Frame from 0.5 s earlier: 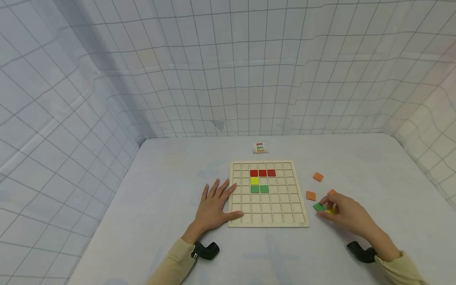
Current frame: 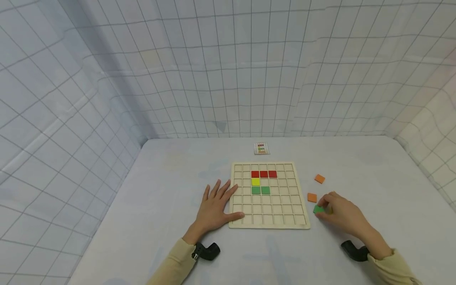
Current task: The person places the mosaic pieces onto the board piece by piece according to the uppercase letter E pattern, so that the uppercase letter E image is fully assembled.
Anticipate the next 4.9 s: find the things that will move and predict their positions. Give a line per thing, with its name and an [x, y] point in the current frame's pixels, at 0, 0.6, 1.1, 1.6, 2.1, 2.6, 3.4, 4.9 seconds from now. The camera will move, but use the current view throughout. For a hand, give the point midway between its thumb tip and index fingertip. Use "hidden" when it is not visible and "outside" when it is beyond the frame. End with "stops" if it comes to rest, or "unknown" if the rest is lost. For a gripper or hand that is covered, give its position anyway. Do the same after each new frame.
green square tile: [318, 210] [317, 211] [295, 196] [277, 190] stops
yellow square tile: [335, 213] [335, 213] [335, 213] [335, 213] [335, 213] [335, 213] [335, 213] [325, 213]
right hand: [309, 213] [308, 211] [288, 197] [271, 190] [269, 189] [271, 193] [316, 203] [314, 214]

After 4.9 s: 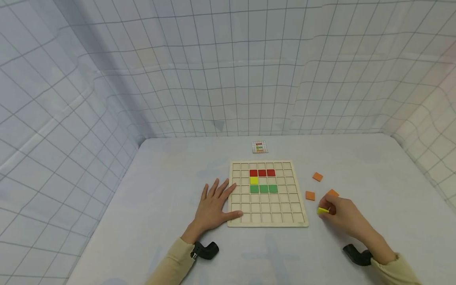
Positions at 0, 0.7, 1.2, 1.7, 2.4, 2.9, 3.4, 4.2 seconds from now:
yellow square tile: [323, 211] [275, 204] [258, 199] stops
orange square tile: [310, 196] [310, 196] [310, 196] [310, 196] [310, 196] [310, 196] [311, 196] [280, 198]
right hand: [312, 212] [268, 205] [251, 198] [249, 197] [252, 202] [287, 196] [301, 198] [269, 201]

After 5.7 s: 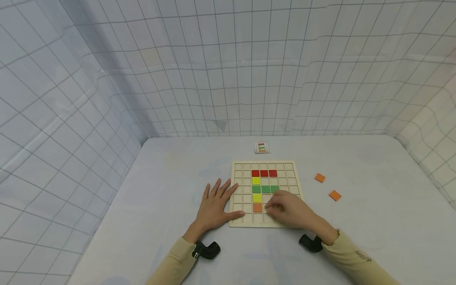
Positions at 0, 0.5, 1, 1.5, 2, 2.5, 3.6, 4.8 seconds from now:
orange square tile: [335, 196] [335, 195] [335, 195] [319, 201] [300, 199] [270, 208] stops
right hand: [260, 210] [304, 197] [331, 198] [313, 203] [293, 202] [265, 208] [271, 204] [309, 182]

